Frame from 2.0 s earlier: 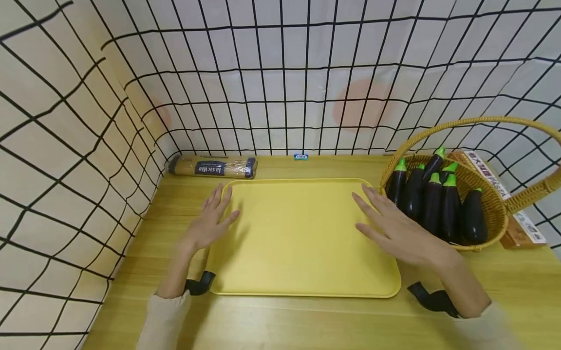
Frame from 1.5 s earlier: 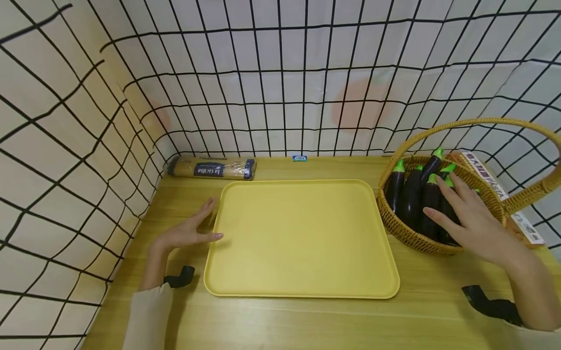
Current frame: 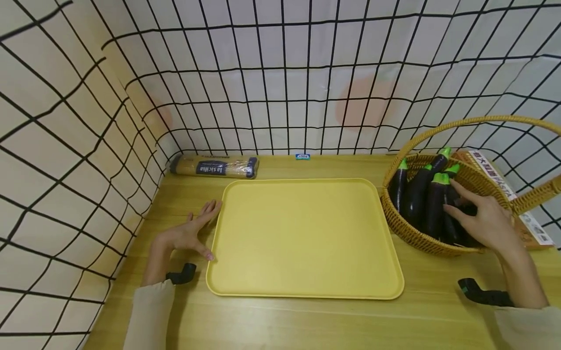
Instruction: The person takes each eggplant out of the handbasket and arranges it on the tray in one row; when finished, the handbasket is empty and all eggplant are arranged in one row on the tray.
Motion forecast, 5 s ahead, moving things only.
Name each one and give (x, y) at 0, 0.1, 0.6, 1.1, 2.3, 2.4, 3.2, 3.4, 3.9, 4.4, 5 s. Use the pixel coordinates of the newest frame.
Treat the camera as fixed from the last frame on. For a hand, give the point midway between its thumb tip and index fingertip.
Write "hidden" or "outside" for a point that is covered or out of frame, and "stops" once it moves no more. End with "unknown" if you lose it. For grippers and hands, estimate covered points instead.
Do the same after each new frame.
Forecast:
dark purple eggplant with green stem: (452, 210) (453, 209) (454, 198) (456, 197) (320, 222) (303, 220) (250, 212) (251, 212) (252, 212) (238, 212) (235, 212)
right hand: (449, 191) (450, 189) (456, 178) (460, 173) (313, 203) (298, 202) (248, 194) (248, 194) (251, 208) (240, 209) (236, 210)

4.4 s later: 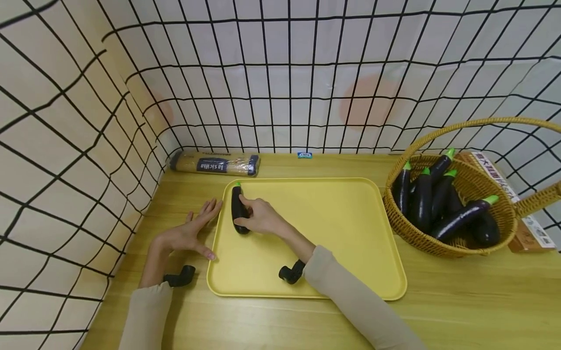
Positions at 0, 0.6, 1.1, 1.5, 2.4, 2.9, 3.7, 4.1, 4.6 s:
dark purple eggplant with green stem: (462, 219) (462, 219) (462, 219) (462, 219) (462, 219) (462, 219) (453, 211) (447, 204) (441, 198)
right hand: (241, 207) (237, 208) (238, 208) (247, 203) (400, 190) (475, 193) (454, 195) (450, 190) (442, 188)

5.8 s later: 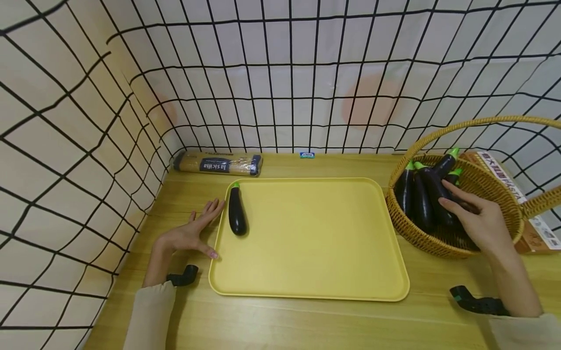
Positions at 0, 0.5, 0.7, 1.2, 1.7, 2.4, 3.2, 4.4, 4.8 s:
dark purple eggplant with green stem: (438, 195) (440, 198) (441, 202) (432, 226) (352, 214) (275, 204) (258, 208) (249, 208) (250, 209)
right hand: (444, 189) (446, 192) (447, 196) (439, 217) (357, 206) (278, 197) (261, 201) (252, 204) (251, 204)

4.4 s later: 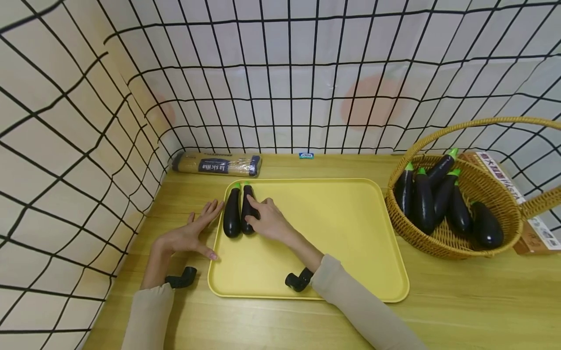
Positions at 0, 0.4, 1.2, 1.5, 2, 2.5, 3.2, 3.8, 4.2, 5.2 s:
dark purple eggplant with green stem: (423, 202) (423, 202) (423, 202) (423, 202) (423, 202) (424, 201) (424, 201) (425, 202) (430, 201) (334, 208)
right hand: (251, 205) (250, 205) (324, 199) (375, 199) (431, 188) (424, 193) (426, 193) (427, 195) (437, 194) (336, 198)

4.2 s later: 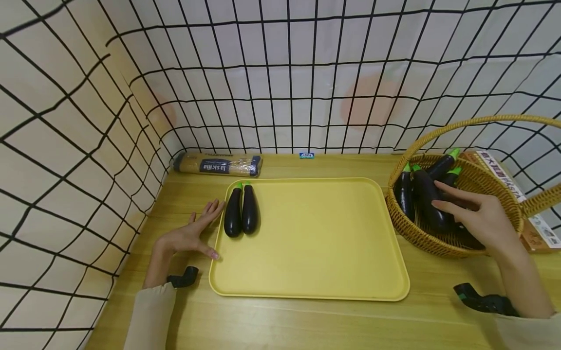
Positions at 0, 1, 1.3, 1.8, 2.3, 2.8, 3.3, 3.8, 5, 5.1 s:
dark purple eggplant with green stem: (430, 199) (334, 207) (298, 204) (268, 209) (265, 209) stops
dark purple eggplant with green stem: (446, 185) (446, 185) (446, 185) (446, 185) (446, 185) (446, 185) (446, 185) (446, 185) (427, 197) (425, 198)
right hand: (437, 192) (336, 198) (298, 194) (269, 200) (268, 201) (267, 202) (266, 204) (282, 197) (436, 185) (432, 185)

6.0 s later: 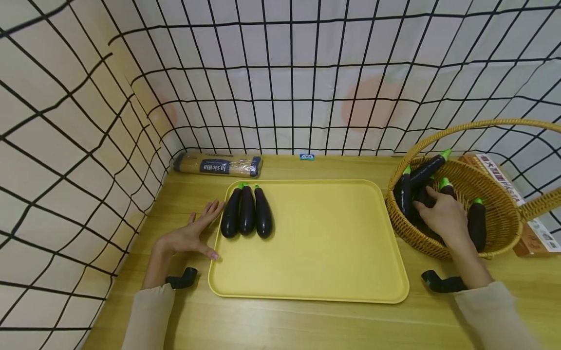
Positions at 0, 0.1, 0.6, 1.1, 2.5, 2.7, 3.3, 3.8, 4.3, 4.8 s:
dark purple eggplant with green stem: (423, 206) (423, 207) (429, 199) (432, 192) (432, 200) (437, 207) (421, 219) (325, 213) (283, 210) (283, 208)
right hand: (426, 194) (426, 193) (434, 192) (437, 187) (443, 198) (448, 204) (433, 216) (332, 211) (287, 207) (288, 205)

